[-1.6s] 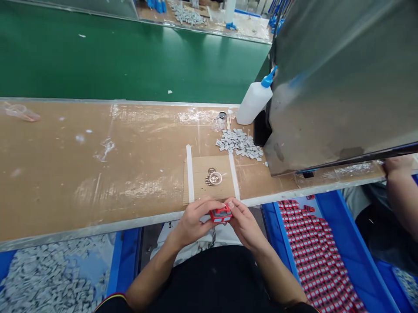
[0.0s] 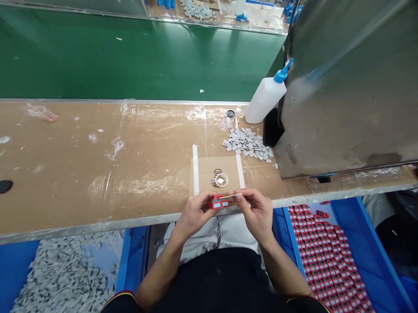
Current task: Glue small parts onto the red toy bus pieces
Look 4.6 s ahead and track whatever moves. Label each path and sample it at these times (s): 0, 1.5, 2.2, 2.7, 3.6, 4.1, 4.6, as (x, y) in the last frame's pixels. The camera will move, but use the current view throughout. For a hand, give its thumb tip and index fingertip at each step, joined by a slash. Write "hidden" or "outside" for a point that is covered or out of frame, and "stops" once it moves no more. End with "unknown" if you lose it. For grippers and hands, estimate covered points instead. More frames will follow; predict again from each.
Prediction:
red toy bus piece: (219, 203) (219, 203) (218, 205) (220, 208) (219, 211) (220, 216) (218, 216)
thin wooden glue stick: (227, 197) (226, 182) stops
left hand: (221, 205)/(221, 199) (220, 207)/(221, 202) (220, 209)/(222, 202) (219, 211)/(223, 195) (218, 210)/(223, 206) (222, 214)/(225, 211) (217, 216)/(221, 213)
right hand: (236, 194)/(233, 196) (244, 161)/(239, 157) (250, 156)/(242, 155) (225, 202)/(220, 201) (226, 210)/(226, 217) (223, 214)/(226, 217) (219, 218)/(221, 208)

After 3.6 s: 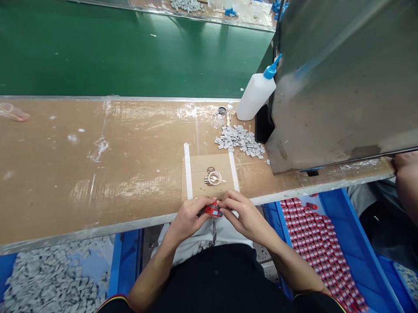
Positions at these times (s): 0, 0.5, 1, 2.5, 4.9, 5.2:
red toy bus piece: (214, 210) (214, 214) (212, 215) (225, 234) (221, 194) hidden
red toy bus piece: hidden hidden hidden hidden (387, 173) (242, 248)
small gray plastic part: (217, 205) hidden hidden (224, 234) hidden hidden
left hand: (213, 208)/(217, 204) (216, 212)/(219, 209) (211, 214)/(215, 211) (224, 242)/(236, 229) (225, 250)/(229, 240) (239, 272)/(246, 235)
right hand: (220, 208)/(220, 215) (217, 212)/(220, 215) (213, 216)/(215, 206) (235, 241)/(230, 243) (379, 162)/(338, 158) (251, 250)/(243, 216)

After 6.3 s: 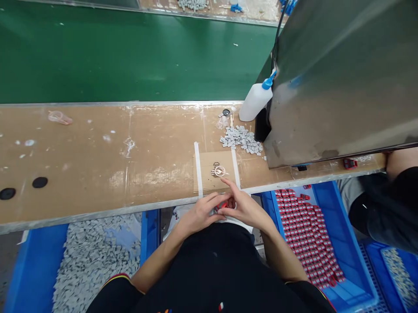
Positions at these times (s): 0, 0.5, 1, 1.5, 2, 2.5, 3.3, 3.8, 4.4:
red toy bus piece: (226, 205) (213, 194) (216, 187) stops
thin wooden glue stick: (223, 173) (227, 173) (225, 169) (226, 178) (223, 182) (223, 183) (223, 170) stops
left hand: (227, 215)/(232, 199) (225, 198)/(216, 193) (221, 191)/(219, 185) (220, 189)/(220, 184) (220, 190)/(221, 184) (221, 190)/(221, 185) (217, 191)/(220, 185) (220, 192)/(220, 185) (220, 193)/(220, 186)
right hand: (218, 210)/(217, 179) (228, 179)/(230, 175) (228, 171)/(224, 170) (233, 176)/(230, 174) (228, 182)/(223, 181) (227, 184)/(220, 184) (227, 171)/(221, 171) (236, 151)/(231, 150) (241, 157)/(235, 158)

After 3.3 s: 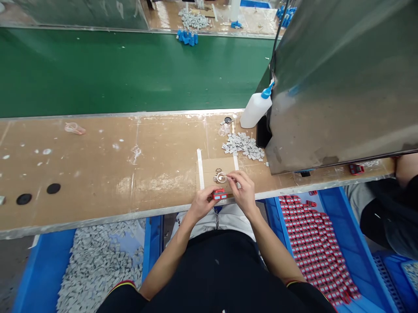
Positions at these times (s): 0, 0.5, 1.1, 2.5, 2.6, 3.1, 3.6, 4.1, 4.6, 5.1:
red toy bus piece: (219, 195) (219, 195) (219, 195) (221, 202) (221, 203) (219, 201) (219, 217) (223, 211) (227, 216) (227, 209)
small gray plastic part: hidden hidden hidden (222, 197) (223, 198) (223, 200) (225, 204) (228, 210) (230, 216) (224, 210)
left hand: (219, 197)/(222, 191) (222, 198)/(223, 192) (222, 199)/(222, 192) (222, 205)/(224, 196) (221, 204)/(224, 196) (220, 203)/(223, 197) (217, 214)/(227, 214) (223, 219)/(225, 214) (221, 219)/(223, 222) (224, 214)/(231, 201)
right hand: (229, 177)/(223, 177) (238, 158)/(233, 156) (243, 163)/(236, 164) (223, 196)/(224, 200) (224, 197)/(222, 201) (224, 201)/(219, 202) (223, 216)/(229, 221) (226, 220)/(226, 204) (228, 224)/(226, 217) (238, 217)/(234, 215)

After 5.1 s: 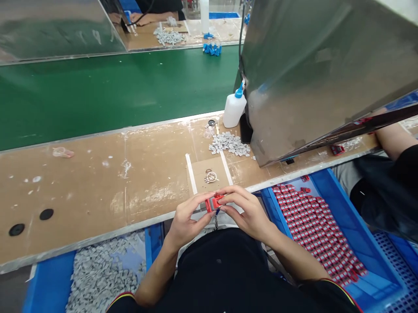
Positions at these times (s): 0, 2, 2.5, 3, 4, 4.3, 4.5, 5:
red toy bus piece: hidden hidden hidden hidden (222, 202) (219, 202) (212, 226) (209, 196)

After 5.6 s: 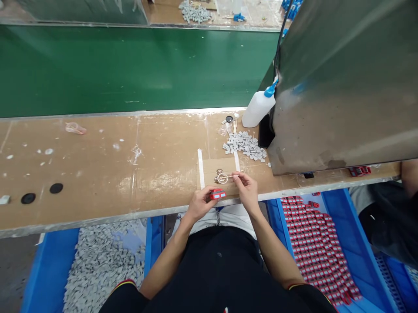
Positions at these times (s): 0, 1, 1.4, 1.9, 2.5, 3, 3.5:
red toy bus piece: (217, 195) (219, 194) (218, 196) (219, 196) (216, 196) (216, 195) (220, 203)
thin wooden glue stick: (228, 177) (222, 189) (223, 192) (229, 181) (226, 180) stops
small gray plastic part: hidden hidden hidden hidden hidden (239, 154) (225, 198)
right hand: (233, 175)/(230, 174) (226, 191)/(221, 191) (226, 192)/(221, 194) (235, 182)/(230, 182) (233, 154)/(227, 152) (240, 158)/(234, 158) (225, 197)/(222, 200)

